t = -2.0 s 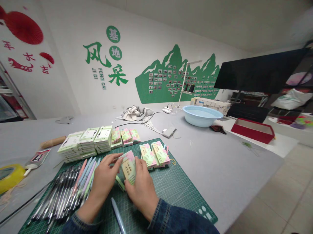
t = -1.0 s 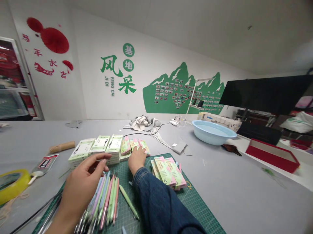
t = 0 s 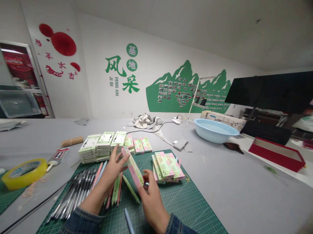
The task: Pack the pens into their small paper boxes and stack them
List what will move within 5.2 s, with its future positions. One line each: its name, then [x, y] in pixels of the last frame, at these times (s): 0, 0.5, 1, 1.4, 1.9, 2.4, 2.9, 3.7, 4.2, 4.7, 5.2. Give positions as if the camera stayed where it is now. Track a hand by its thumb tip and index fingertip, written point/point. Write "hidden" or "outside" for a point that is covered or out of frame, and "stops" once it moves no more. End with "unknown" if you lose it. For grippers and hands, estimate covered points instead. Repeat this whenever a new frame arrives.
pink and green paper pen box: [134, 169] [145, 181] [153, 192] [150, 192] [151, 190] [151, 189] [152, 189] [156, 189] [157, 199] [157, 186] [157, 187]
bunch of purple, blue and green pens: [106, 179] [106, 179] [106, 179] [106, 179] [114, 173] [114, 168] [122, 171] [147, 175] hidden hidden hidden
left hand: [128, 152]/[121, 145] [150, 177]/[142, 151] [115, 170]/[116, 170] [100, 169]/[98, 173] [109, 179]/[109, 177] [114, 172]/[114, 175] [122, 174]/[121, 179] [133, 165]/[138, 170] [151, 185]/[152, 194] [132, 206]/[133, 213] [136, 194]/[137, 198]
right hand: [140, 182]/[142, 170] [139, 187]/[149, 158] [146, 201]/[148, 169] [144, 202]/[151, 168] [144, 200]/[152, 166] [144, 200]/[152, 166] [144, 200]/[152, 166] [150, 206]/[151, 167] [147, 205]/[150, 164] [153, 198]/[154, 162] [152, 197]/[154, 163]

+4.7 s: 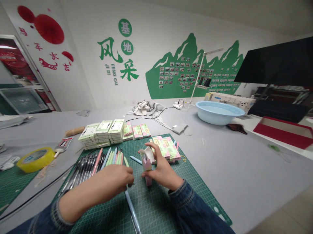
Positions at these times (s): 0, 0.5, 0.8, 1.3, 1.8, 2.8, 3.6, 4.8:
pastel green pen: [126, 162] [130, 169] [115, 143] [141, 151] hidden hidden hidden hidden
left hand: [126, 183]/[126, 189] [132, 174]/[134, 177] [116, 144]/[114, 140] [140, 152]/[141, 137] [139, 156]/[141, 145] [139, 156]/[138, 154] [142, 152]/[143, 151] [135, 154]/[134, 148]
right hand: [144, 176]/[145, 145] [143, 176]/[145, 146] [144, 177]/[145, 146] [143, 178]/[144, 146] [146, 170]/[147, 141] [146, 160]/[148, 151] [146, 162]/[150, 148] [142, 170]/[151, 146]

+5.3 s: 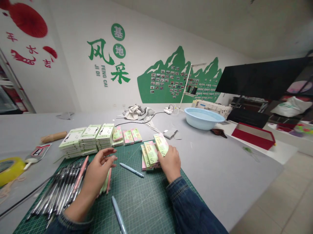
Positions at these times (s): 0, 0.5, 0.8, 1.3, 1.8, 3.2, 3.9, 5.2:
pink and green paper pen box: [117, 134] [117, 134] [117, 134] [116, 132] [121, 137] [128, 162] [129, 176] [143, 174]
bunch of green and pink pens: hidden [105, 175] [105, 175] [105, 175] [105, 175] [105, 175] [105, 175] [110, 180]
left hand: [117, 154]/[115, 150] [105, 168]/[105, 169] [114, 170]/[114, 166] [108, 166]/[112, 165] [107, 165]/[111, 159] [120, 166]/[108, 141] [141, 189]/[133, 163] [115, 174]/[113, 179]
right hand: [162, 152]/[166, 149] [160, 152]/[167, 145] [130, 159]/[129, 154] [115, 140]/[120, 133] [122, 147]/[125, 139] [144, 168]/[145, 161] [133, 199]/[133, 158] [139, 182]/[142, 158]

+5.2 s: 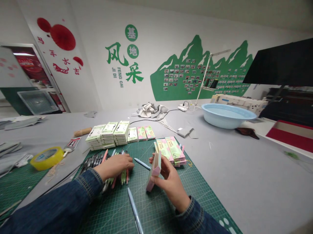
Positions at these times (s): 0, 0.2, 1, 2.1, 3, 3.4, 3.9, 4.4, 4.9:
pink and green paper pen box: [154, 171] [154, 171] [157, 170] [155, 173] [156, 192] [156, 192] [156, 186] [150, 176] [150, 175]
bunch of green and pink pens: [125, 173] [128, 174] [143, 167] [130, 170] [133, 147] [141, 151] hidden hidden hidden
pastel blue pen: [144, 164] [144, 164] [147, 166] [138, 166] [141, 147] [149, 152] hidden hidden hidden
left hand: [129, 168]/[128, 173] [132, 169]/[130, 173] [140, 164]/[142, 166] [141, 166]/[139, 168] [145, 148]/[144, 147] [154, 162]/[153, 159] [150, 154]/[155, 143] [144, 158]/[146, 154] [145, 164]/[145, 163]
right hand: [151, 178]/[154, 155] [151, 178]/[154, 155] [154, 175]/[157, 153] [155, 177]/[156, 154] [161, 184]/[144, 173] [162, 179]/[145, 171] [163, 176]/[148, 166] [151, 169]/[155, 154] [154, 168]/[156, 157]

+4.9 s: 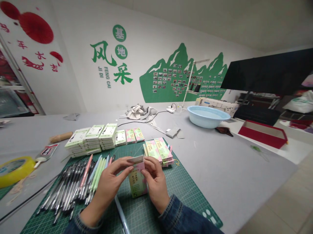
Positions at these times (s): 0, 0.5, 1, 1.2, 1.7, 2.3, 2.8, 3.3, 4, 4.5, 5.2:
pink and green paper pen box: [138, 178] [137, 179] [138, 179] [138, 179] [139, 181] [161, 145] [164, 150] stops
pink and green paper pen box: [130, 135] [130, 135] [130, 135] [130, 135] [130, 135] [130, 135] [130, 135] [127, 134] [125, 129] [120, 176] [140, 181]
bunch of pink, green and blue pens: [98, 173] [98, 173] [98, 173] [98, 173] [98, 173] [98, 173] [98, 173] [98, 173] [98, 173] [98, 173] [101, 179]
left hand: [133, 167]/[133, 166] [129, 160]/[127, 151] [136, 163]/[139, 158] [136, 163]/[140, 160] [136, 169]/[140, 164] [121, 155]/[120, 152] [122, 185]/[129, 183] [115, 179]/[123, 174] [114, 176]/[120, 170] [116, 170]/[116, 158] [101, 172]/[110, 175]
right hand: [142, 170]/[145, 159] [142, 171]/[142, 162] [142, 171]/[144, 160] [142, 172]/[145, 161] [144, 171]/[141, 163] [159, 152]/[165, 142] [140, 150]/[141, 144] [129, 137]/[133, 134] [130, 138]/[133, 129] [124, 206]/[123, 171] [130, 185]/[132, 168]

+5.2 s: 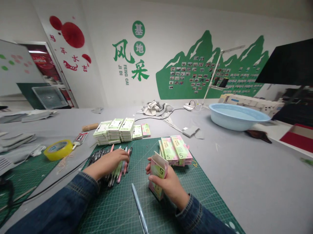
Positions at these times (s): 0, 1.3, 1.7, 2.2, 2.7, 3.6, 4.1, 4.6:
pink and green paper pen box: [157, 176] [159, 175] [160, 175] [156, 179] [155, 191] [155, 193] [154, 192] [155, 187]
bunch of pink, green and blue pens: [121, 167] [129, 166] [128, 158] [141, 146] [141, 142] [146, 150] [149, 158] hidden
left hand: [121, 161]/[128, 165] [128, 162]/[130, 167] [129, 158]/[132, 159] [147, 143]/[147, 143] [148, 145]/[148, 142] [153, 154]/[149, 150] [155, 167]/[156, 154] [142, 154]/[146, 149]
right hand: [148, 178]/[150, 162] [151, 171]/[153, 158] [151, 171]/[153, 157] [148, 181]/[146, 157] [149, 194]/[139, 174] [148, 195]/[139, 175] [147, 192]/[139, 175] [149, 183]/[144, 169]

